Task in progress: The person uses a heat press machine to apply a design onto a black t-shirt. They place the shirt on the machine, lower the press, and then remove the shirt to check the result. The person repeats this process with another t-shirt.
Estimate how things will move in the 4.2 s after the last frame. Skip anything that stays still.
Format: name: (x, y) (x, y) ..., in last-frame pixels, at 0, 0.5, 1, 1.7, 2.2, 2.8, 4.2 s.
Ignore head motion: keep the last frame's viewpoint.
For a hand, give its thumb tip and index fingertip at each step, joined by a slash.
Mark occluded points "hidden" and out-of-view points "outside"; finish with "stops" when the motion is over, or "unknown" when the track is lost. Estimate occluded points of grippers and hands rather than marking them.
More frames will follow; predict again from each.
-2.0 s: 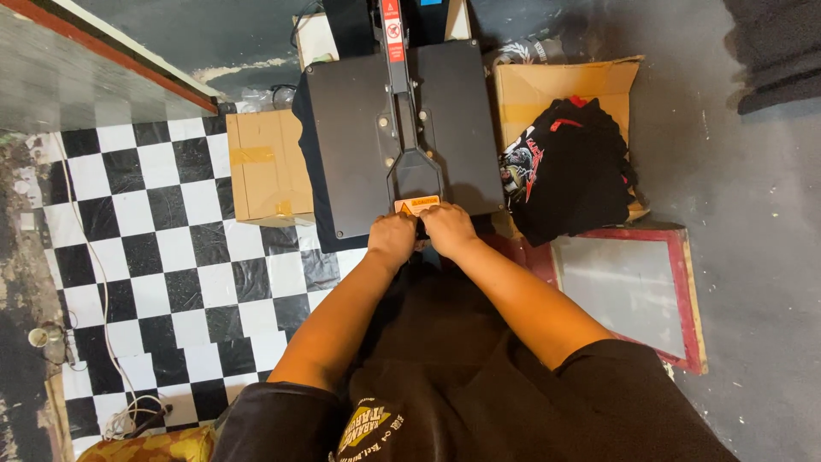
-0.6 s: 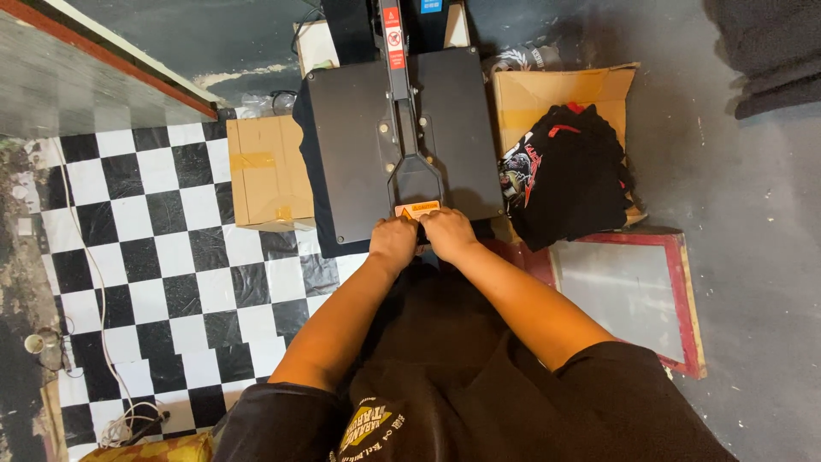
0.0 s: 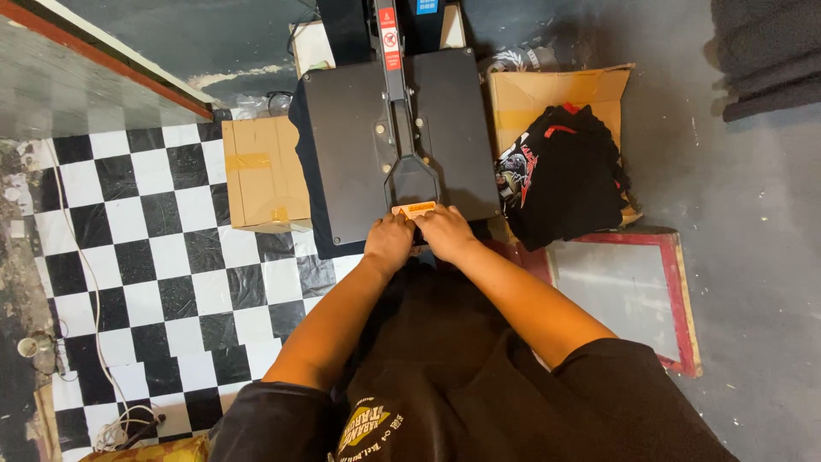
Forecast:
heat press lid with handle: (402, 145) (401, 150) (403, 160) (391, 158) (369, 110) (351, 88) (315, 193)
black t-shirt with white prints: (307, 169) (307, 169) (307, 169) (307, 169) (307, 169) (307, 169) (366, 169)
left hand: (404, 237)/(406, 229) (405, 239)/(406, 229) (414, 266)/(408, 242) (407, 248)/(385, 220) (344, 21)/outside outside (346, 233)/(328, 210)
right hand: (426, 232)/(423, 228) (428, 240)/(421, 228) (435, 262)/(430, 243) (442, 236)/(440, 204) (398, 6)/outside outside (430, 219)/(442, 193)

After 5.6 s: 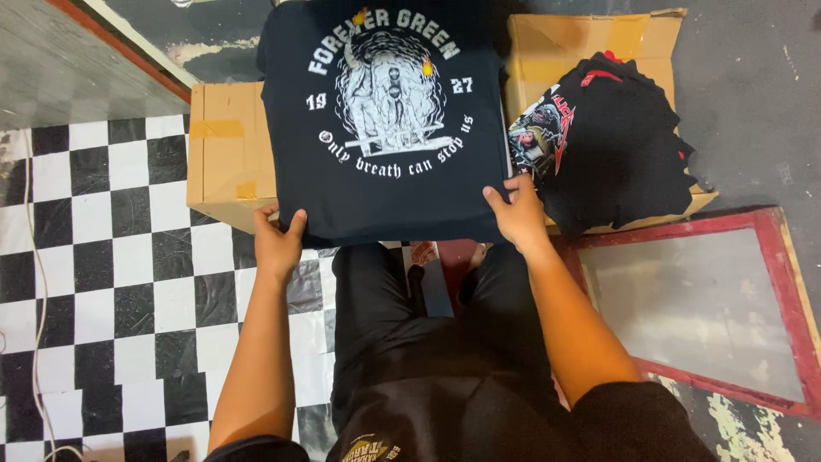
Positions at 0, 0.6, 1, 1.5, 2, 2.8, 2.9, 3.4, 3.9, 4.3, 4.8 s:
black t-shirt with white prints: (387, 122) (390, 157) (391, 162) (395, 164) (393, 154) (381, 168) (384, 170) (404, 153) (464, 206) (463, 197) (449, 252)
heat press sliding platen with red pad: (387, 128) hidden hidden hidden hidden (384, 168) stops
left hand: (303, 212)/(278, 205) (298, 257)/(278, 251) (276, 248)/(273, 241) (276, 248)/(279, 245) (271, 226)/(271, 201) (254, 237)/(251, 214) (263, 239)/(262, 225) (431, 275)/(451, 236) (403, 209)/(400, 189) (443, 233)/(434, 210) (392, 236)/(377, 167)
right hand: (486, 192)/(508, 186) (493, 240)/(518, 227) (504, 225)/(503, 215) (527, 220)/(524, 211) (520, 212)/(516, 185) (507, 205)/(511, 186) (499, 214)/(502, 195) (455, 184)/(440, 169) (513, 212)/(505, 193) (455, 186)/(496, 149) (476, 240)/(461, 202)

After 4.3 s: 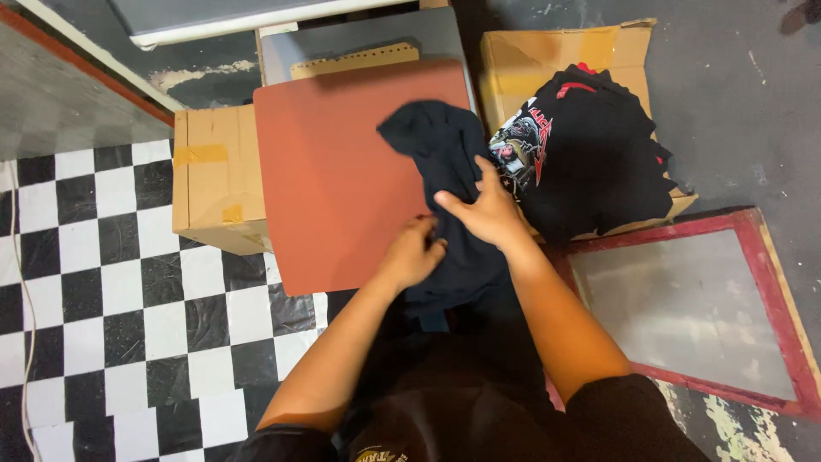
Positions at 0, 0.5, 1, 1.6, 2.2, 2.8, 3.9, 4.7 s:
black t-shirt with white prints: (455, 205) (442, 255) (409, 267) (403, 182) (395, 188) (407, 187) (406, 209) (403, 245)
left hand: (439, 242)/(429, 220) (388, 244)/(372, 178) (332, 259)/(345, 245) (287, 128)/(219, 87) (356, 234)/(353, 243) (357, 238)/(365, 232) (357, 259)/(383, 250) (273, 256)/(275, 194)
right hand: (448, 196)/(487, 159) (469, 245)/(454, 209) (472, 249)/(450, 209) (480, 111)/(498, 70) (487, 167)/(488, 165) (487, 217)/(499, 213) (518, 201)/(484, 203) (544, 193)/(538, 141)

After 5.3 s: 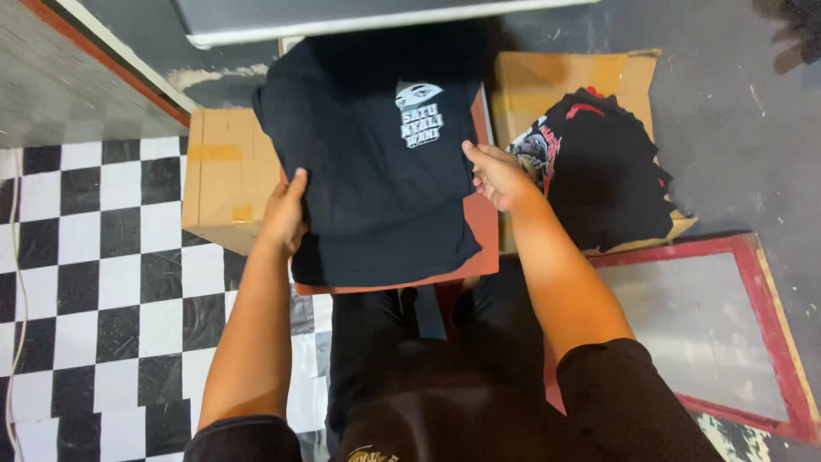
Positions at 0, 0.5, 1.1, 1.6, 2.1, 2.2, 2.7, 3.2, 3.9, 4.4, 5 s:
black t-shirt with white prints: (378, 154) (389, 163) (389, 160) (398, 170) (398, 181) (395, 188) (391, 189) (396, 191) (393, 192) (392, 189) (394, 169)
left hand: (302, 170)/(306, 166) (271, 189)/(273, 184) (289, 212)/(286, 193) (285, 226)/(294, 206) (298, 257)/(301, 246) (293, 274)/(297, 271) (297, 276)/(291, 284) (290, 263)/(290, 268) (288, 262)/(286, 269) (294, 262)/(278, 263) (408, 204)/(385, 165)
right hand: (466, 143)/(471, 147) (517, 151)/(519, 147) (489, 207)/(489, 179) (516, 211)/(503, 187) (496, 258)/(487, 222) (497, 271)/(488, 237) (489, 257)/(494, 254) (506, 241)/(513, 234) (506, 241)/(514, 242) (504, 242)/(516, 236) (433, 198)/(451, 163)

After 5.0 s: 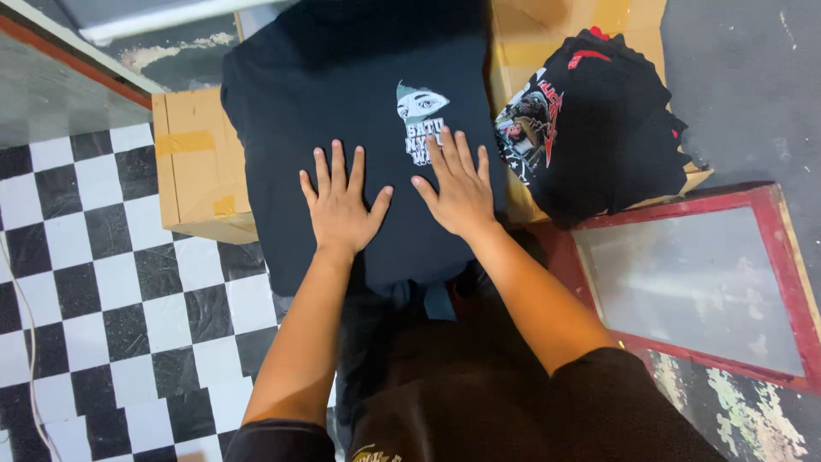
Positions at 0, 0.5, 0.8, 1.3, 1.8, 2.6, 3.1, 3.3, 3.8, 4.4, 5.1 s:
left hand: (389, 189)/(357, 148) (389, 189)/(357, 148) (388, 188)/(357, 147) (388, 189)/(356, 148) (387, 187)/(357, 148) (400, 188)/(391, 137) (418, 177)/(413, 143) stops
right hand: (416, 180)/(432, 136) (420, 181)/(440, 137) (421, 181)/(429, 141) (418, 184)/(425, 131) (415, 184)/(418, 134) (423, 195)/(420, 158) (423, 195)/(441, 147) (427, 194)/(442, 137) (425, 158)/(432, 123) (444, 143)/(446, 104) (415, 133)/(426, 97)

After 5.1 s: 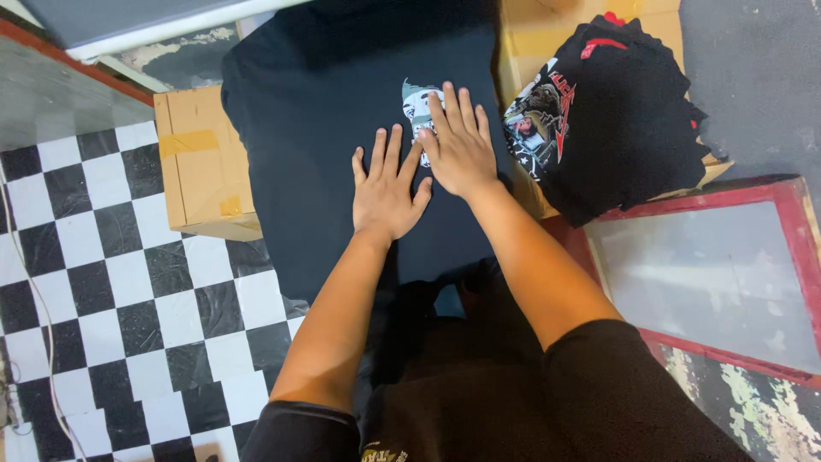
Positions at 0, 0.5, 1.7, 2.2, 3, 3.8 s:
black t-shirt with white prints: (372, 149) (371, 154) (380, 139) (379, 105) (377, 105) (376, 120)
heat press sliding platen with red pad: hidden hidden (381, 125) (380, 98) hidden hidden
left hand: (429, 181)/(418, 140) (402, 210)/(383, 171) (313, 249)/(266, 213) (318, 224)/(271, 187) (395, 185)/(381, 148) (389, 189)/(376, 156)
right hand: (423, 130)/(435, 93) (451, 201)/(465, 158) (494, 214)/(516, 164) (495, 184)/(515, 138) (410, 192)/(418, 147) (406, 191)/(411, 153)

